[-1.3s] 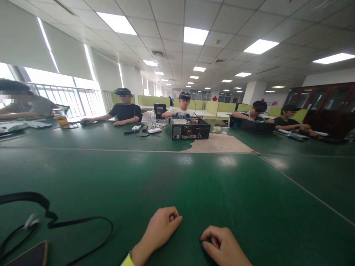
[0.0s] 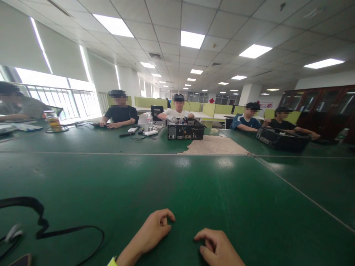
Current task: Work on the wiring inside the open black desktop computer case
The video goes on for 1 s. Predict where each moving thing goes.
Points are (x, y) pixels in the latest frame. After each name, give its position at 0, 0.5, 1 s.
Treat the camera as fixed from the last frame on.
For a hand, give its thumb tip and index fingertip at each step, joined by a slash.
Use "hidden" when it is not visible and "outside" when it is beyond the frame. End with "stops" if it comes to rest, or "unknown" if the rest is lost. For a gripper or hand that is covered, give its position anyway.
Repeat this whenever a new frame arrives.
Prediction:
right hand: (205, 253)/(194, 244) (205, 255)/(194, 250) (197, 254)/(199, 261)

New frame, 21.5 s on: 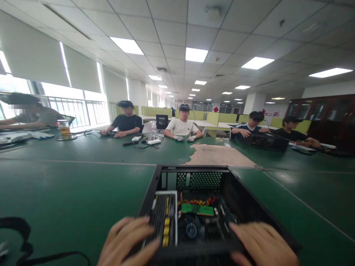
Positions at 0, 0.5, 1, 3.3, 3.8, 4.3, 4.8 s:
open black computer case with yellow-labelled power supply: (200, 218) (257, 145) stops
open black computer case with yellow-labelled power supply: (199, 245) (199, 245) (199, 245) (199, 245) (199, 245) (195, 212) (190, 138)
left hand: (150, 239)/(160, 227) (185, 230)/(178, 240) (183, 240)/(177, 250) unknown
right hand: (232, 231)/(225, 214) (193, 239)/(205, 255) (193, 262)/outside (214, 232)/(210, 226) (210, 230)/(208, 224) (237, 226)/(229, 209) (193, 241)/(205, 258)

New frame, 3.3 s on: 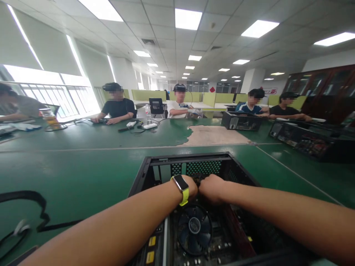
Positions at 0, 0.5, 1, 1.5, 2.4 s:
open black computer case with yellow-labelled power supply: (197, 214) (197, 214) (192, 187) (185, 120) (185, 120)
right hand: (210, 203)/(207, 198) (207, 201)/(205, 197) (231, 195)/(224, 183) (192, 211)/(203, 223) (188, 238)/(206, 244)

